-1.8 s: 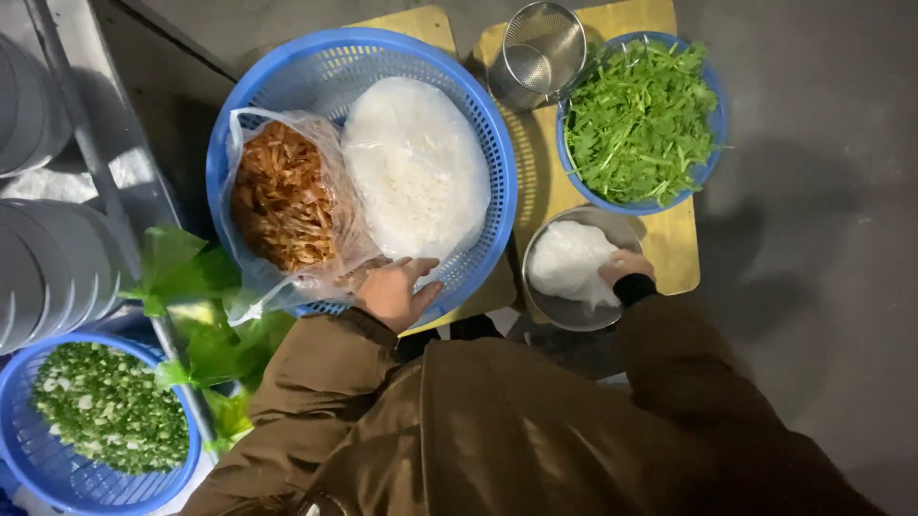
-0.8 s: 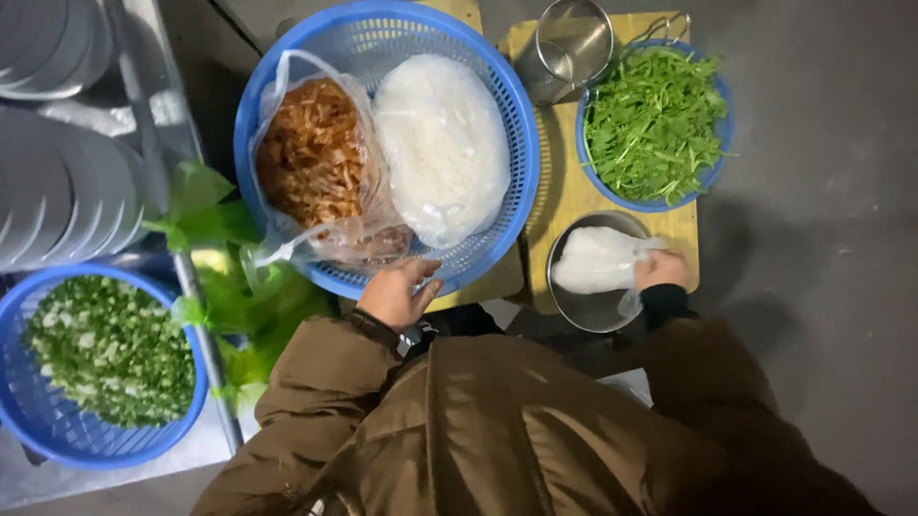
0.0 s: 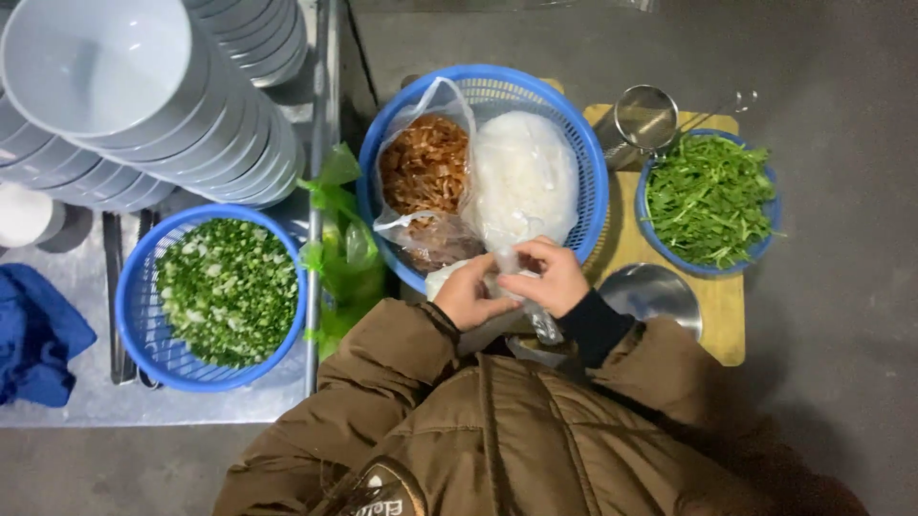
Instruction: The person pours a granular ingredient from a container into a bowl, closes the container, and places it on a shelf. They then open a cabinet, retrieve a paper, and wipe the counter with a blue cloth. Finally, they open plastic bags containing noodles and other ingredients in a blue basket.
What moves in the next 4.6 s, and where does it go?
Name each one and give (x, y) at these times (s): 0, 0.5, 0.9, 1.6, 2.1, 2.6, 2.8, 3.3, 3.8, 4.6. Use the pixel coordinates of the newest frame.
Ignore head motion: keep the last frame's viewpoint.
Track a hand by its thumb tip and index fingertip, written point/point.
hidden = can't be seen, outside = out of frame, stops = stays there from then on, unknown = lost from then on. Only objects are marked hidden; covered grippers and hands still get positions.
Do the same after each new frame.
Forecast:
small plastic bag of white noodles: (476, 291) (457, 276) (463, 292) (471, 277) (466, 281) (469, 279) (466, 277) (463, 276) (462, 280) (462, 285)
left hand: (521, 303)/(509, 249) (471, 290)/(471, 262) (476, 290)/(479, 291) (473, 271)/(471, 272) (469, 271)/(466, 280) (475, 279)/(472, 280) (448, 265)/(447, 264) (460, 276)/(455, 273) (436, 265)/(448, 264) (436, 265)/(445, 244)
right hand: (505, 278)/(510, 254) (486, 298)/(477, 265) (495, 295)/(467, 281) (491, 283)/(472, 266) (494, 274)/(462, 273) (490, 277)/(453, 268) (486, 296)/(457, 281) (470, 278)/(469, 252) (463, 293)/(461, 269) (486, 265)/(451, 238)

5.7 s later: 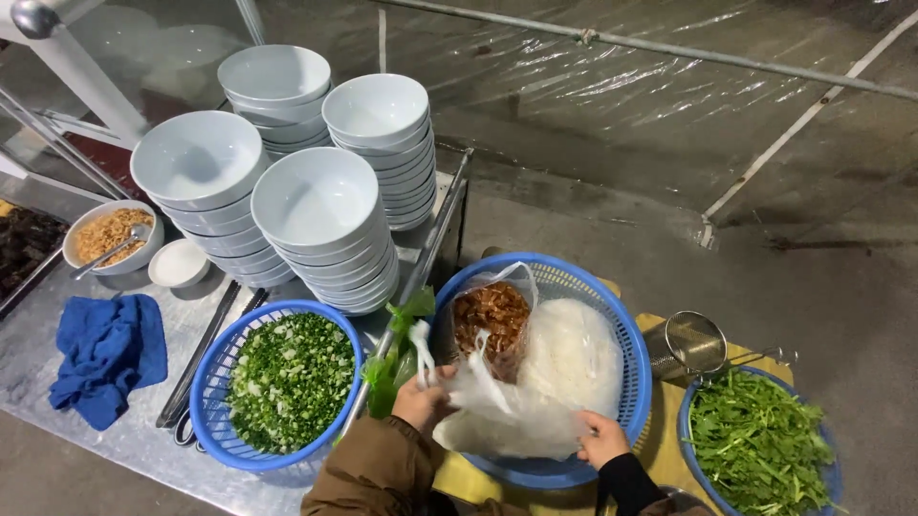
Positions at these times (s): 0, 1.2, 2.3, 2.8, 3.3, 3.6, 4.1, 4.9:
small plastic bag of white noodles: (505, 416) (506, 419) (495, 423) (540, 429) (569, 399) (577, 394) (565, 385) (559, 369)
left hand: (446, 397)/(453, 371) (480, 426)/(464, 408) (446, 405)/(461, 379) (466, 405)/(471, 387) (537, 375)/(539, 352) (559, 379)/(570, 355) (557, 357)/(556, 351) (581, 388)/(578, 376)
right hand: (584, 438)/(569, 413) (517, 431)/(507, 432) (508, 415)/(507, 408) (576, 445)/(588, 418) (565, 399)/(573, 382) (571, 376)/(565, 368) (553, 389)/(559, 368) (558, 361)/(559, 363)

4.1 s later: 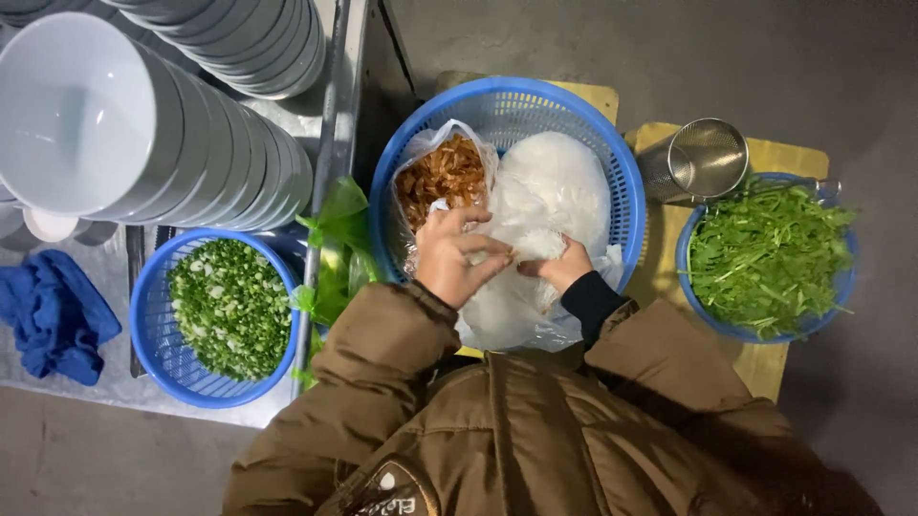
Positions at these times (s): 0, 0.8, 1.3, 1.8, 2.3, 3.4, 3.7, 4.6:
small plastic bag of white noodles: (516, 287) (508, 268) (504, 270) (506, 263) (501, 284) (521, 293) (524, 284) (510, 259)
left hand: (504, 255)/(501, 250) (536, 286)/(533, 271) (511, 307)/(503, 292) (520, 294)/(517, 291) (432, 199)/(428, 186) (544, 219)/(551, 212) (540, 141)/(578, 86) (509, 138)/(541, 90)
right hand: (516, 271)/(526, 239) (520, 238)/(524, 234) (520, 248)/(538, 235) (508, 247)/(531, 236) (524, 282)/(544, 260) (538, 300)/(555, 272) (565, 272)/(560, 261) (565, 183)/(575, 171)

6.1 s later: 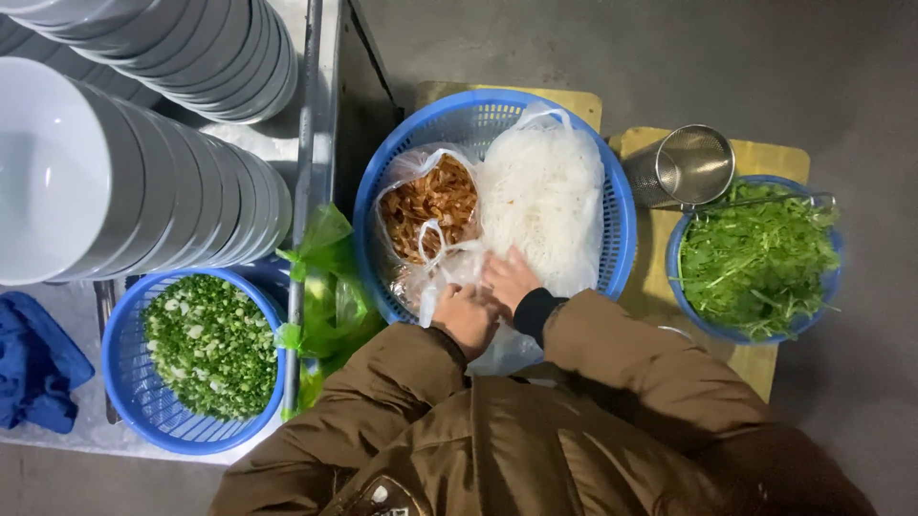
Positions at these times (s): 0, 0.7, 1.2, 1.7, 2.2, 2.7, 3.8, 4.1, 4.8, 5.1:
small plastic bag of white noodles: (485, 315) (488, 317) (505, 311) (523, 298) (525, 298) (510, 298) (518, 309) (519, 313) (487, 331) (489, 334)
left hand: (494, 318)/(488, 316) (472, 335)/(464, 329) (529, 315)/(527, 290) (543, 303)/(539, 275) (524, 295)/(523, 300) (528, 311)/(527, 310) (529, 312)/(537, 295) (513, 317)/(517, 273) (475, 358)/(477, 327) (476, 361)/(486, 327)
right hand: (492, 293)/(492, 292) (563, 195)/(563, 171) (543, 269)/(501, 227) (556, 190)/(544, 173) (552, 194)/(542, 171) (525, 278)/(503, 246) (621, 221)/(630, 226) (558, 264)/(563, 252) (527, 235)/(521, 198) (528, 244)/(521, 225)

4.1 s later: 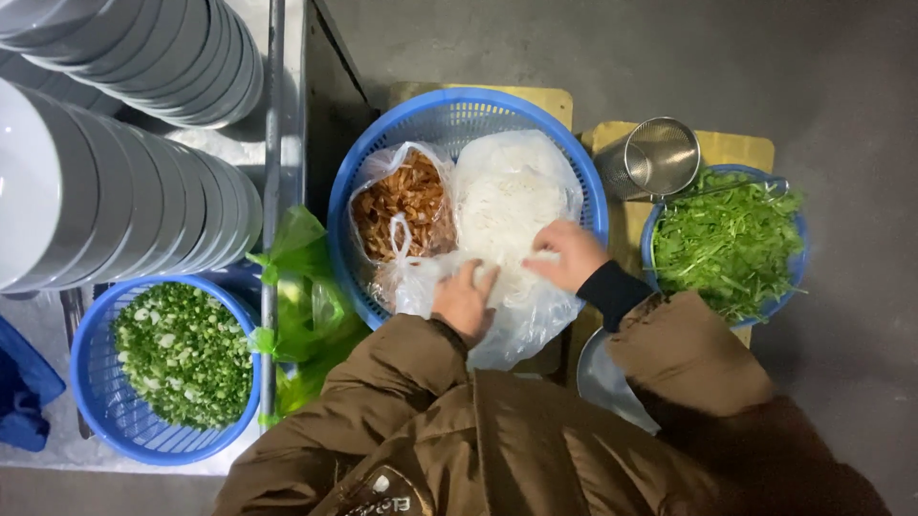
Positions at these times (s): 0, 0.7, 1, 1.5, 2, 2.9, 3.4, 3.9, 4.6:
small plastic bag of white noodles: (495, 308) (467, 325) (471, 327) (453, 320) (453, 327) (462, 332) (460, 340) (463, 342) (450, 324)
left hand: (492, 314)/(495, 270) (456, 356)/(457, 325) (456, 359)/(466, 325) (433, 327)/(422, 304) (440, 360)/(437, 309) (450, 362)/(451, 316) (447, 383)/(442, 307) (442, 370)/(448, 341) (476, 368)/(470, 340)
right hand: (534, 260)/(539, 248) (506, 232)/(498, 197) (506, 241)/(499, 223) (503, 238)/(491, 219) (545, 215)/(542, 194) (495, 258)/(503, 234) (513, 339)/(511, 287) (514, 353)/(487, 309) (479, 338)/(477, 327)

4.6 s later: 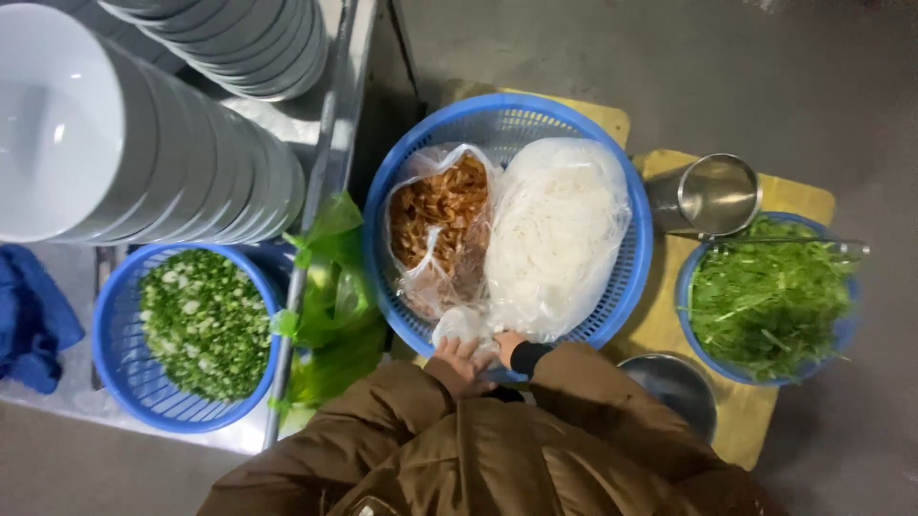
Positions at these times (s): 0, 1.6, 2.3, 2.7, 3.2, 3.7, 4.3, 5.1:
blue cloth: (32, 315) (32, 315) (32, 315) (32, 315) (32, 315) (17, 301) (66, 327) (48, 330)

